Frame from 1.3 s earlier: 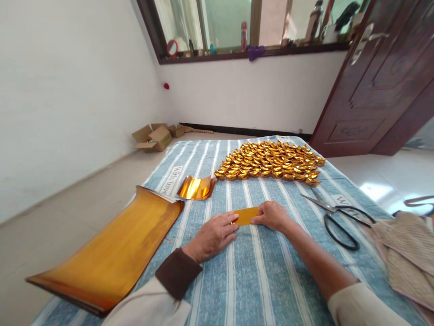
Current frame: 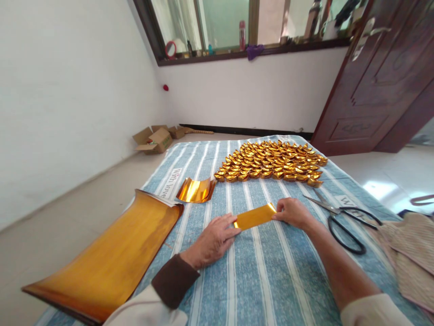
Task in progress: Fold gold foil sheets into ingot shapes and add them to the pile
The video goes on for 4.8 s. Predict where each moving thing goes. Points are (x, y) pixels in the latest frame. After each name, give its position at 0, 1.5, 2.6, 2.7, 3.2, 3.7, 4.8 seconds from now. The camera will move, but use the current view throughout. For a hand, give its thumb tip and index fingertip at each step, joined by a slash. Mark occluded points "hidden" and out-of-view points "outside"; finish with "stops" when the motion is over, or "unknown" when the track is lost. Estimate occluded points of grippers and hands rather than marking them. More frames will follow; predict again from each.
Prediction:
small folded gold foil sheet: (254, 217) (257, 209) stops
left hand: (231, 238)/(242, 233) (241, 223)/(242, 228) (239, 226)/(239, 230) (239, 226)/(238, 230) (238, 224)/(237, 230) (238, 224)/(237, 231) (265, 259)/(256, 226)
right hand: (275, 216)/(279, 215) (253, 225)/(256, 232) (253, 221)/(255, 227) (253, 220)/(256, 227) (251, 219)/(256, 227) stops

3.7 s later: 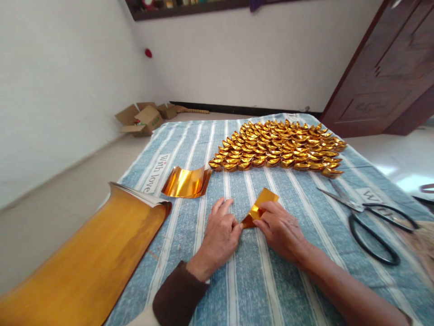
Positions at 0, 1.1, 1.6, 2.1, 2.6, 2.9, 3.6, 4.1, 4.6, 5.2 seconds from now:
left hand: (238, 224)/(237, 233) (272, 269)/(262, 230) (270, 266)/(261, 230) (269, 266)/(260, 231) (269, 267)/(258, 231) (271, 266)/(259, 232) (273, 267)/(261, 231) (274, 269)/(261, 232) (269, 268)/(259, 228) (269, 269)/(258, 228)
right hand: (256, 219)/(260, 227) (256, 216)/(259, 226) (256, 215)/(259, 227) (256, 215)/(259, 226) (256, 215)/(259, 226) (256, 215)/(259, 226) (256, 215)/(259, 227) (257, 216)/(260, 226) (256, 218)/(257, 224) (256, 231)/(255, 231)

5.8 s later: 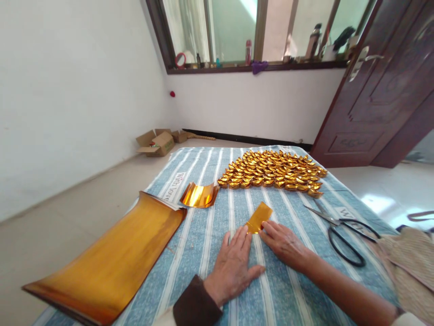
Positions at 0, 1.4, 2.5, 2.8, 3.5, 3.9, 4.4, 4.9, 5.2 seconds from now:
small folded gold foil sheet: (258, 218) (260, 217) (258, 217) (258, 216) (256, 225) (255, 230) (249, 237) (250, 237) (250, 234)
left hand: (262, 269)/(253, 235) (265, 264)/(258, 234) (251, 245)/(254, 230) (250, 241)/(253, 230) (245, 233)/(245, 229) (250, 228)/(250, 223) (250, 227)/(258, 225) (243, 258)/(250, 249) (242, 254)/(250, 247)
right hand: (264, 238)/(260, 235) (264, 239)/(262, 237) (269, 210)/(271, 212) (273, 214)/(271, 206) (270, 226)/(272, 234) (260, 252)/(268, 261) (260, 227)/(256, 230) (256, 245)/(255, 237) (253, 242)/(256, 237)

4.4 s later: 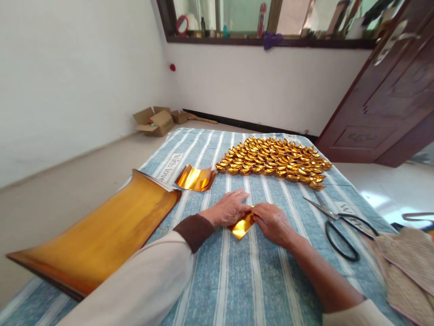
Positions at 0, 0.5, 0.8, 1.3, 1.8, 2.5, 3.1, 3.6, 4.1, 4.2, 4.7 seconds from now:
small folded gold foil sheet: (242, 225) (243, 224) (244, 222) (245, 217) stops
left hand: (244, 214)/(253, 213) (234, 245)/(243, 236) (234, 240)/(243, 234) (234, 227)/(237, 233) (234, 218)/(235, 224) (247, 261)/(248, 235) (249, 265)/(249, 231) stops
right hand: (255, 215)/(251, 218) (248, 233)/(248, 224) (246, 229)/(249, 225) (247, 226)/(251, 228) stops

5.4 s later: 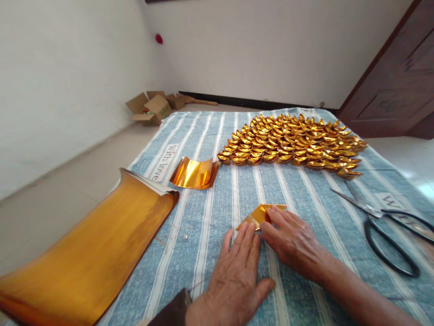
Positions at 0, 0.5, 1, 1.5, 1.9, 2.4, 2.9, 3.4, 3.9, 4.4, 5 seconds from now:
left hand: (266, 278)/(264, 236) (268, 279)/(264, 235) (266, 278)/(265, 236) (265, 279)/(261, 234) (265, 275)/(257, 232) (254, 270)/(242, 232) (246, 261)/(232, 232) (266, 275)/(254, 233) (270, 271)/(255, 232) (267, 266)/(256, 233) (253, 229)/(250, 232)
right hand: (264, 232)/(261, 230) (265, 234)/(257, 227) (269, 236)/(255, 224) (266, 244)/(257, 226) (266, 243)/(257, 227) (265, 245)/(258, 228) (264, 244)/(257, 228) (266, 243)/(256, 227) (268, 242)/(256, 229) (273, 242)/(266, 235) (275, 218)/(269, 222)

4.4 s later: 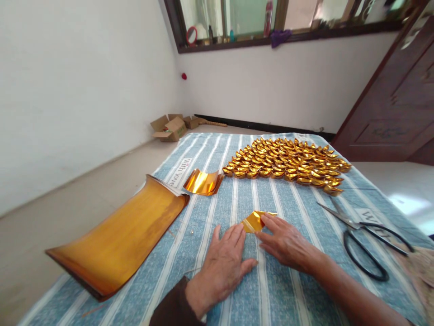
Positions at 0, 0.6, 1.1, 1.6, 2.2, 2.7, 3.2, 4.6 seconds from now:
small folded gold foil sheet: (254, 222) (253, 222) (255, 221) (259, 218) (253, 232) stops
left hand: (256, 260)/(250, 234) (247, 229)/(245, 233) (244, 227)/(246, 221) (247, 220)/(247, 223) (247, 241)/(246, 237) (252, 236)/(251, 238) (250, 230)/(249, 237) (252, 237)/(255, 234)
right hand: (263, 242)/(258, 236) (265, 221)/(261, 226) (266, 214)/(265, 217) (268, 218)/(270, 223) (265, 233)/(266, 241) (262, 233)/(261, 236) (259, 226)/(259, 232) (258, 226)/(259, 227)

